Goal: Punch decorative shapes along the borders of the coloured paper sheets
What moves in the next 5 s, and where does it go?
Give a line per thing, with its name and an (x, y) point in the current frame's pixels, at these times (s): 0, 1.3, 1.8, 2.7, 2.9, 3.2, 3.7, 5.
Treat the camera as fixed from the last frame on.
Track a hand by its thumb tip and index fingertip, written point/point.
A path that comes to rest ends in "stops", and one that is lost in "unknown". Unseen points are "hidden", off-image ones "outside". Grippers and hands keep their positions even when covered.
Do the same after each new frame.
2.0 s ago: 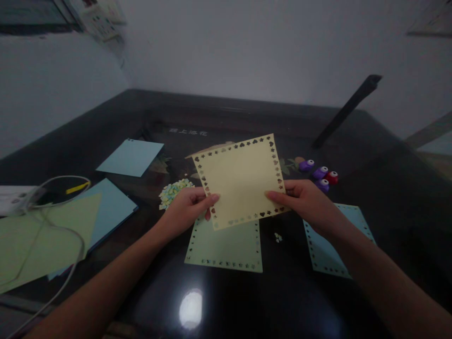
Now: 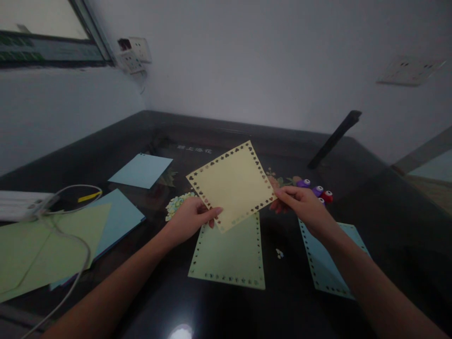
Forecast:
yellow paper sheet with punched border: (233, 186) (221, 176) (204, 163) (224, 177) (248, 191) (267, 195) (264, 197) (264, 199)
green craft punch: hidden hidden (259, 179) (278, 183) (309, 232) (317, 255) (306, 252) (303, 256)
left hand: (222, 210)/(211, 227) (211, 201)/(203, 217) (203, 191)/(197, 207) (225, 208)/(221, 222) (248, 223)/(247, 235) (269, 233)/(271, 250) (268, 240)/(267, 257) (272, 254)/(267, 275)
right hand: (274, 191)/(273, 206) (268, 188)/(266, 191) (263, 190)/(256, 173) (274, 191)/(273, 183) (296, 239)/(289, 216) (307, 260)/(297, 240) (297, 265)/(294, 248) (292, 276)/(294, 261)

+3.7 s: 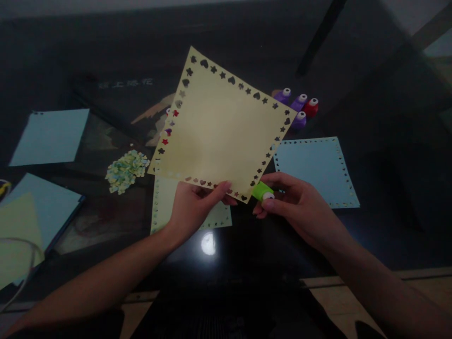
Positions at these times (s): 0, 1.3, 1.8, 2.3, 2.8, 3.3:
left hand: (230, 184)/(232, 200) (236, 195)/(233, 216) (237, 196)/(235, 216) stops
right hand: (258, 204)/(259, 184) (252, 215)/(257, 198) (253, 213)/(258, 200) stops

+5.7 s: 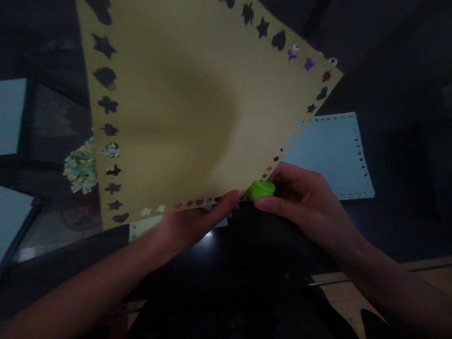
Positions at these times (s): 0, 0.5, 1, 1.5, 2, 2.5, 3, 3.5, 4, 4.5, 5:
yellow paper sheet with punched border: hidden (201, 113) (188, 111) (186, 110) (186, 116) (165, 109) (152, 107) (149, 106) (165, 117) (179, 110) (194, 111)
green craft punch: (261, 191) (258, 189) (269, 181) (279, 175) (284, 171) (267, 173) (245, 205) (258, 199) (359, 133) (334, 89) (291, 83)
right hand: (252, 202)/(255, 191) (251, 210)/(253, 185) (262, 194)/(257, 168) (289, 168)/(265, 162) (298, 152)/(263, 166) (265, 169)/(256, 167) (262, 186)/(235, 195) (275, 184)/(248, 185) (341, 146)/(340, 114) (329, 90)/(322, 88) (283, 90)/(284, 85)

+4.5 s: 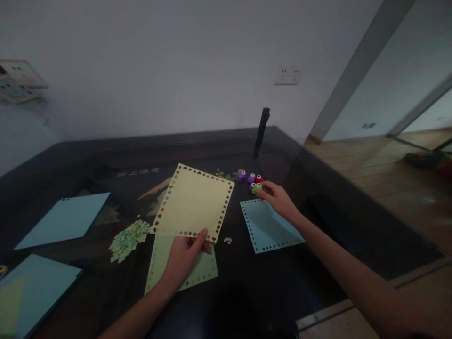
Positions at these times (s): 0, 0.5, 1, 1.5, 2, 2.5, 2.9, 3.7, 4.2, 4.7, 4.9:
yellow paper sheet with punched border: (194, 203) (200, 203) (214, 207) (223, 217) (234, 218) (245, 208) (261, 204) (273, 220) stops
green craft punch: (256, 189) (245, 185) stops
left hand: (208, 229)/(209, 253) (209, 230)/(209, 254) (212, 231)/(207, 247) (219, 236)/(215, 247) (227, 235)/(221, 249) (224, 218)/(219, 228) (237, 213)/(232, 205) (251, 228)/(252, 223) (250, 228)/(252, 224) (250, 231)/(252, 225) (211, 232)/(216, 227)
right hand: (255, 190)/(255, 188) (242, 187)/(243, 185) (253, 197)/(266, 201) (252, 207)/(250, 203) (253, 209)/(251, 212) (262, 208)/(267, 209) (280, 206)/(284, 207) (289, 217)/(286, 211) (290, 220)/(288, 207) (287, 217)/(286, 212) (291, 235)/(285, 219)

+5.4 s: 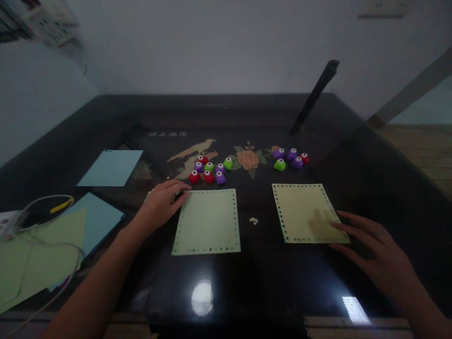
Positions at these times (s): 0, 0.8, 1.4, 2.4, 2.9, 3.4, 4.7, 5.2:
light green paper sheet with punched border: (208, 220) (208, 220) (208, 221) (204, 205) (218, 189) (242, 207) (269, 197) (283, 187)
left hand: (188, 193)/(191, 190) (197, 208)/(199, 190) (198, 209)/(199, 193) (190, 191)/(179, 178) (198, 199)/(199, 206) (214, 214)/(205, 229) (206, 185)/(209, 193) (225, 179)/(216, 172)
right hand: (336, 240)/(331, 224) (230, 204)/(229, 186) (229, 204)/(229, 188) (225, 200)/(232, 202) (239, 192)/(241, 193) (254, 219)/(251, 220) (270, 212)/(266, 206) (281, 204)/(277, 198)

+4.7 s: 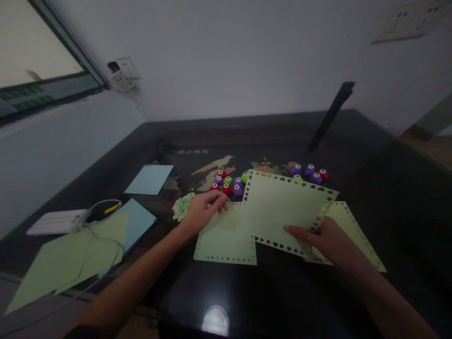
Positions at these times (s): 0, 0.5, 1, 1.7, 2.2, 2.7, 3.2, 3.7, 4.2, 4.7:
light green paper sheet with punched border: (284, 211) (295, 201) (308, 191) (318, 193) (320, 191) (317, 194) (315, 195) (312, 197) (308, 200) (308, 200)
purple craft punch: (238, 190) (237, 189) (246, 201) (263, 226) stops
left hand: (226, 196)/(228, 204) (242, 192)/(234, 186) unknown
right hand: (286, 226)/(282, 220) (297, 218)/(294, 213) (307, 214)/(303, 207) (311, 217)/(312, 211) (309, 222)/(312, 220) (307, 222)/(309, 215) (305, 224)/(310, 222) (303, 226)/(310, 219) (300, 227)/(306, 217) (301, 227)/(306, 218)

